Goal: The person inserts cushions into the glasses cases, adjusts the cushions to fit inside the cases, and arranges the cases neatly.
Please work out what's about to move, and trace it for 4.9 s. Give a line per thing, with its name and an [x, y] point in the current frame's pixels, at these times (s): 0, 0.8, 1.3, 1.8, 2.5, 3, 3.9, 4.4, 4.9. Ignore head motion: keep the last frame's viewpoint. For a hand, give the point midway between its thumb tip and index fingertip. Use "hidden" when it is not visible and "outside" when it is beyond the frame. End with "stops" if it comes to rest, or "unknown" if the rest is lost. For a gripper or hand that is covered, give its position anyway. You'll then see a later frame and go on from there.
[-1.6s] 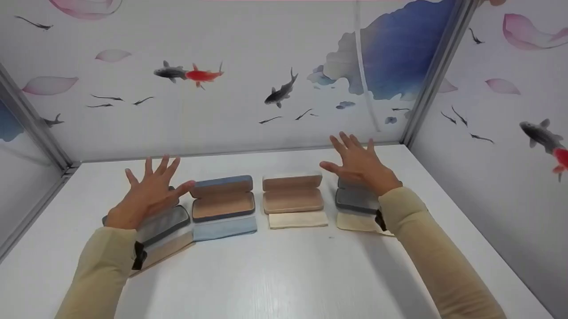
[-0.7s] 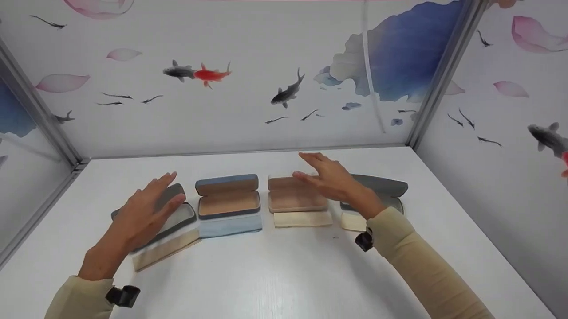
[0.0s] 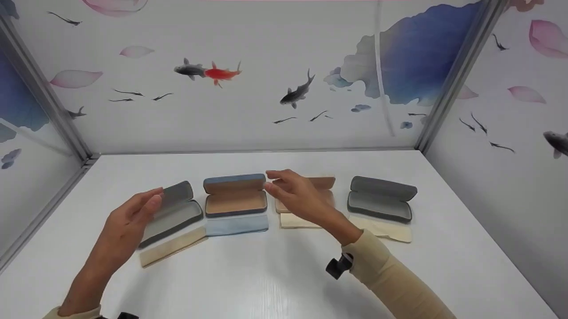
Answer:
tan folded cloth: [173, 246] [173, 246] [173, 246] [173, 246] [172, 247] [171, 247] [169, 244] [167, 239] [164, 224]
left hand: [166, 195] [156, 221] [146, 242] [143, 250] [145, 254] [149, 256] [143, 251] [143, 244] [141, 230]
right hand: [269, 182] [229, 205] [212, 219] [203, 228] [204, 228] [206, 231] [203, 227] [201, 221] [200, 208]

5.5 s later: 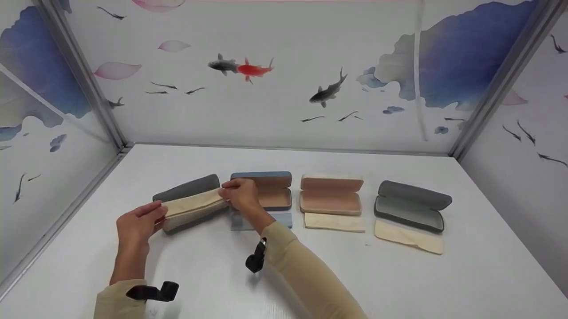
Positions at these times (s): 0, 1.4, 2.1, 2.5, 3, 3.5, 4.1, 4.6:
gray glasses case: [190, 197] [190, 197] [190, 197] [190, 197] [191, 204] [191, 205] [192, 207] [195, 210]
left hand: [171, 207] [171, 217] [172, 219] [155, 211] [158, 203] [162, 205] [163, 207] [168, 211]
right hand: [225, 191] [221, 195] [222, 195] [226, 185] [222, 178] [217, 185] [220, 187] [222, 193]

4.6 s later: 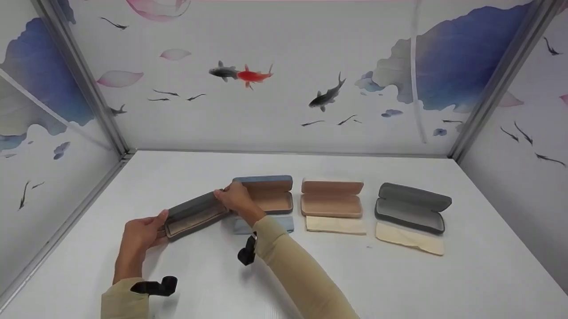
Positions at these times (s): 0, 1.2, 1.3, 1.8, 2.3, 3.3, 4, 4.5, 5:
left hand: [170, 216] [174, 224] [175, 225] [173, 226] [164, 208] [219, 198] [235, 207] [239, 217] [240, 221]
right hand: [224, 198] [226, 204] [226, 205] [227, 205] [229, 191] [273, 175] [291, 193] [293, 204] [293, 216]

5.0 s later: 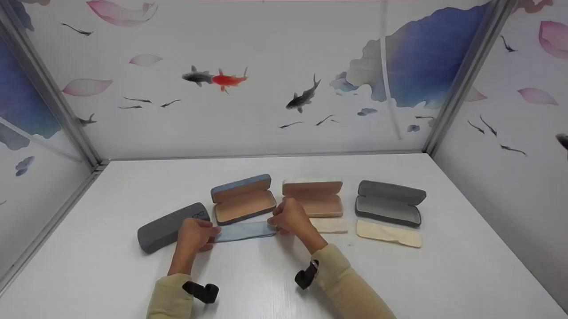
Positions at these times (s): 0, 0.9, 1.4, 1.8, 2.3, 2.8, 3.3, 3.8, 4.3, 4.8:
light blue folded cloth: [246, 231] [247, 232] [245, 225] [245, 216] [246, 213] [245, 212] [246, 206] stops
left hand: [221, 228] [225, 231] [223, 225] [223, 216] [224, 215] [224, 213] [226, 205] stops
right hand: [275, 219] [278, 226] [279, 217] [277, 208] [278, 202] [276, 203] [275, 192] stops

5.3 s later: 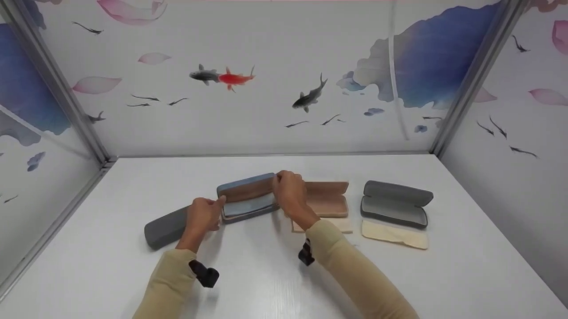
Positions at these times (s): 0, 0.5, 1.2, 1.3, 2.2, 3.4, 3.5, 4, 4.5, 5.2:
left hand: [225, 202] [225, 188] [225, 191] [225, 192] [229, 199] [230, 208] [230, 209] [229, 210] [224, 194] [258, 174]
right hand: [278, 180] [273, 175] [277, 176] [276, 176] [278, 186] [278, 196] [278, 197] [279, 196] [280, 190] [322, 181]

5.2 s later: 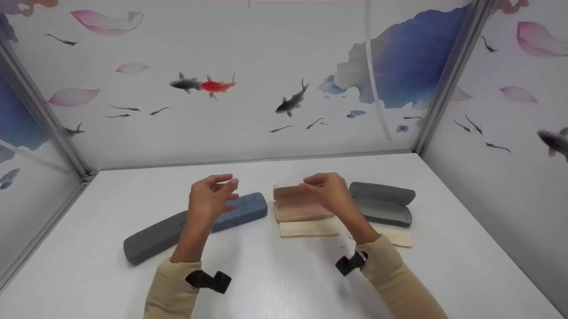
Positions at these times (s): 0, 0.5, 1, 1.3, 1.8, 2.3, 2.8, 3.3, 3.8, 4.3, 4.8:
cream folded cloth: [309, 229] [309, 229] [309, 229] [309, 229] [309, 229] [311, 229] [310, 229] [308, 223] [303, 210] [303, 201] [307, 201]
left hand: [240, 181] [262, 183] [281, 200] [284, 208] [283, 217] [285, 226] [288, 228] [284, 222] [282, 212] [278, 204] [282, 203]
right hand: [306, 185] [328, 192] [337, 199] [337, 206] [338, 220] [337, 226] [337, 229] [337, 220] [330, 205] [328, 193] [333, 193]

